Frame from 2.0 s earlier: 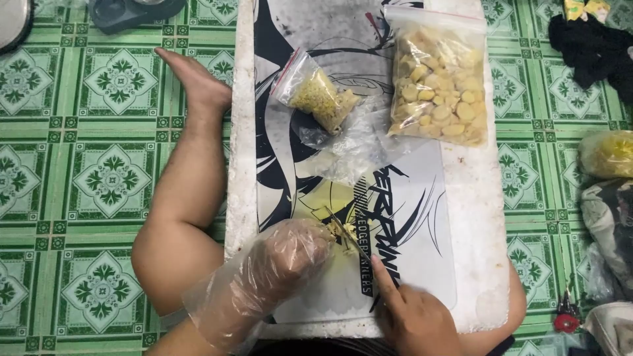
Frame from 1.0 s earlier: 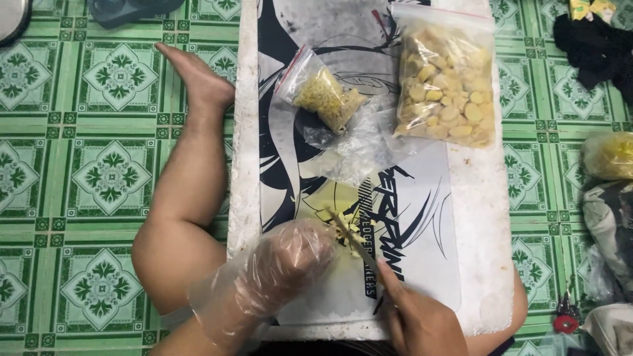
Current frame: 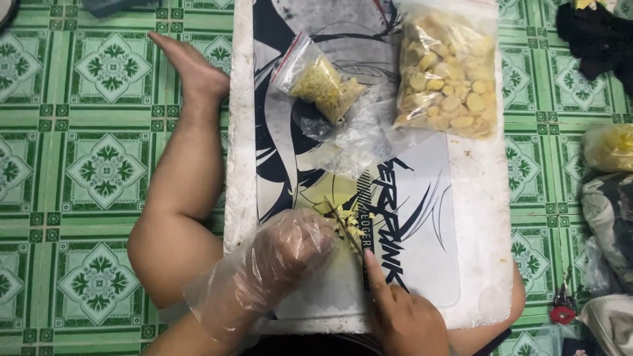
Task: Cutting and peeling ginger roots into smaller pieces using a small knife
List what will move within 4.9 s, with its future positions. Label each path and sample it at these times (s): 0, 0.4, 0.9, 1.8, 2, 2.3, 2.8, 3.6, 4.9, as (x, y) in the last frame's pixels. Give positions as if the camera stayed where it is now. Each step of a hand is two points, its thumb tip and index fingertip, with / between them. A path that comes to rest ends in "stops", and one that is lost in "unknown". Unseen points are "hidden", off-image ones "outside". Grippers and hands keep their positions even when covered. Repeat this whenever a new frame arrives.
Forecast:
small knife with yellow handle: (365, 258) (383, 263) (380, 261) (372, 261) (367, 259) (362, 252) (367, 261) (377, 270) (413, 270)
small pile of chopped ginger: (343, 223) (345, 226) (343, 226) (346, 226) (347, 226) (342, 223) (344, 226) (343, 228) (366, 240)
left hand: (146, 43)/(169, 40) (147, 45)/(165, 40) (144, 48)/(167, 44) (148, 48)/(167, 43) (151, 48)/(167, 42) (149, 45)/(165, 41) (146, 37)/(158, 31) (149, 31)/(157, 28) (145, 38)/(159, 33)
right hand: (374, 299)/(373, 254) (392, 297)/(393, 252) (387, 294)/(391, 251) (384, 302)/(378, 254) (377, 300)/(375, 253) (369, 291)/(367, 244) (374, 305)/(376, 257) (395, 314)/(387, 262) (435, 288)/(413, 261)

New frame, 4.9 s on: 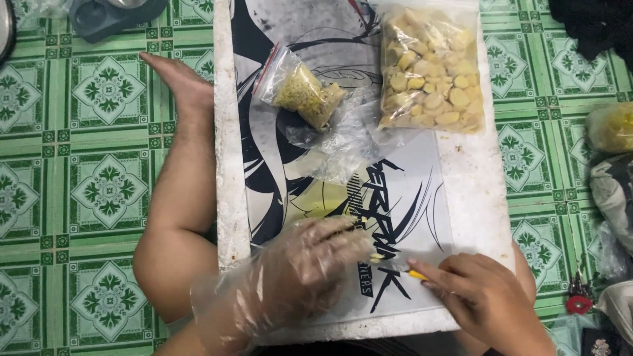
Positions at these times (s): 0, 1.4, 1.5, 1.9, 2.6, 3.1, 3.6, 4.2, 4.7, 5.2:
small knife with yellow handle: (412, 273) (410, 277) (400, 279) (440, 279) (436, 283) (414, 273) (401, 256) (406, 266) (420, 290) (391, 301)
small pile of chopped ginger: (365, 244) (356, 231) (354, 229) (346, 229) (341, 230) stops
left hand: (136, 64)/(152, 57) (137, 64)/(151, 56) (136, 65)/(151, 57) (134, 65)/(155, 59) (131, 58)/(151, 56) (132, 60)/(159, 58) (131, 60)/(156, 56) (130, 62)/(154, 58) (114, 62)/(149, 57) (106, 71)/(141, 60)
right hand: (437, 290)/(412, 264) (427, 302)/(418, 278) (419, 302)/(410, 273) (464, 299)/(457, 274) (460, 299)/(448, 274) (440, 282)/(427, 264) (418, 270)/(416, 245) (428, 278)/(419, 252) (433, 285)/(427, 258) (393, 290)/(398, 265)

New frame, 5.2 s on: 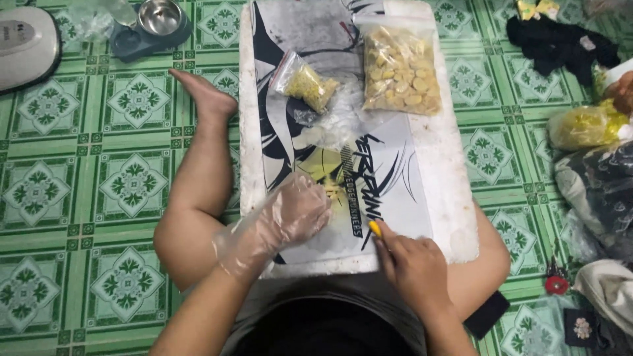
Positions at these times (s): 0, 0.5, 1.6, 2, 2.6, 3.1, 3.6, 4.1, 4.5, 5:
small knife with yellow handle: (373, 224) (356, 224) (363, 214) (355, 224) (368, 225) (367, 216) stops
small pile of chopped ginger: (330, 193) (326, 197) (327, 193) (322, 194) (344, 183) (357, 196) stops
left hand: (165, 76)/(185, 76) (265, 136)/(319, 124) (323, 216)/(325, 206) (325, 207)/(314, 199) (332, 208)/(337, 193) (326, 208)/(332, 201) (331, 199)/(329, 199) (297, 215)/(306, 203) (280, 224)/(294, 213) (324, 220)/(330, 207)
right hand: (380, 241)/(383, 219) (357, 244)/(353, 218) (361, 236)/(364, 207) (355, 248)/(349, 220) (373, 248)/(361, 228) (443, 274)/(438, 252) (450, 284)/(452, 274) (479, 107)/(454, 113) (472, 107)/(453, 114) (444, 154)/(441, 158)

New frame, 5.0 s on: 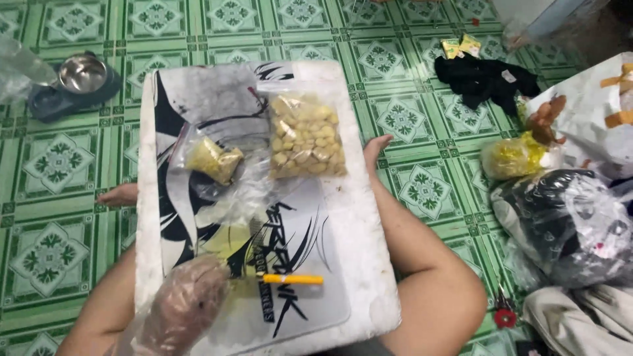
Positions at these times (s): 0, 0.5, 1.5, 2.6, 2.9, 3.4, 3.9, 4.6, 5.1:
small knife with yellow handle: (268, 278) (268, 278) (327, 271) (305, 258) (312, 251) (291, 293) (280, 285) (304, 276) (290, 280)
left hand: (236, 270)/(241, 256) (233, 264)/(239, 254) (245, 268)/(241, 237) (210, 272)/(219, 272) (224, 269)/(223, 275) (184, 274)/(214, 252) (175, 278)/(210, 268) (213, 290)/(215, 297) (228, 264)/(227, 270)
right hand: (402, 190)/(403, 193) (451, 318)/(440, 287) (336, 294)/(340, 262) (325, 263)/(318, 249) (331, 270)/(323, 244) (308, 311)/(301, 283) (300, 306)/(291, 273) (325, 286)/(315, 265) (308, 299)/(303, 267)

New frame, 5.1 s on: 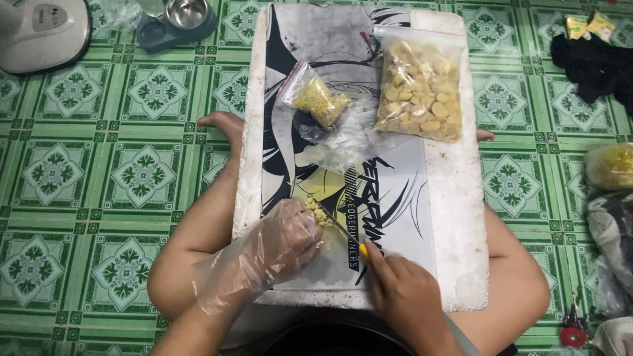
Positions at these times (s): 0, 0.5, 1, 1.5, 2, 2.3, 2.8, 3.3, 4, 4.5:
small knife with yellow handle: (361, 247) (352, 246) (339, 247) (362, 262) (349, 250) (349, 248) (345, 248) (338, 246) (337, 247) (348, 243)
small pile of chopped ginger: (316, 212) (324, 217) (329, 218) (326, 216) (322, 211) (321, 208) (326, 209) (331, 209) (327, 208) (325, 210)
left hand: (309, 223)/(302, 230) (314, 222)/(307, 226) (320, 223)/(313, 224) (322, 223)/(316, 222) stops
right hand: (372, 268)/(370, 236) (364, 274)/(358, 238) (352, 279)/(343, 237) (372, 295)/(368, 252) (358, 279)/(355, 238) (357, 276)/(355, 234) (355, 277)/(351, 235) (351, 276)/(347, 235) (344, 276)/(343, 235) (355, 271)/(355, 232)

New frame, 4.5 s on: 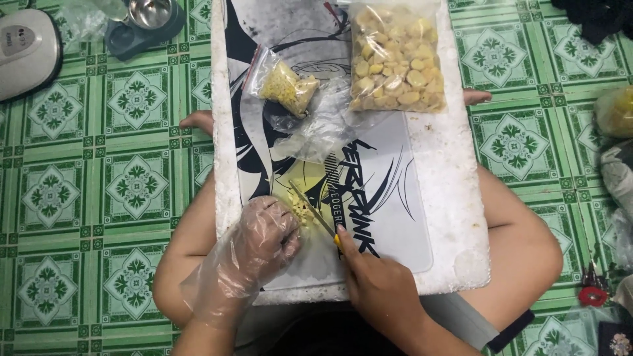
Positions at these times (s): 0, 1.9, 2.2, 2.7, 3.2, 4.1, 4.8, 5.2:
small knife with yellow handle: (337, 238) (341, 257) (354, 259) (349, 257) (345, 255) (363, 263) (335, 238) (341, 242)
small pile of chopped ginger: (301, 212) (310, 209) (314, 214) (312, 212) (311, 210) stops
left hand: (297, 233)/(297, 222) (308, 227)/(301, 221) (308, 227)/(301, 221) (307, 227)/(300, 221) (307, 226)/(302, 220) (310, 226)/(304, 220) (309, 227)/(304, 221) (310, 221)/(305, 216)
right hand: (347, 266)/(342, 226) (355, 285)/(347, 244) (368, 291)/(361, 247) (363, 285)/(355, 246) (361, 283)/(352, 242) (371, 292)/(369, 253) (343, 261)/(339, 224) (354, 274)/(343, 231)

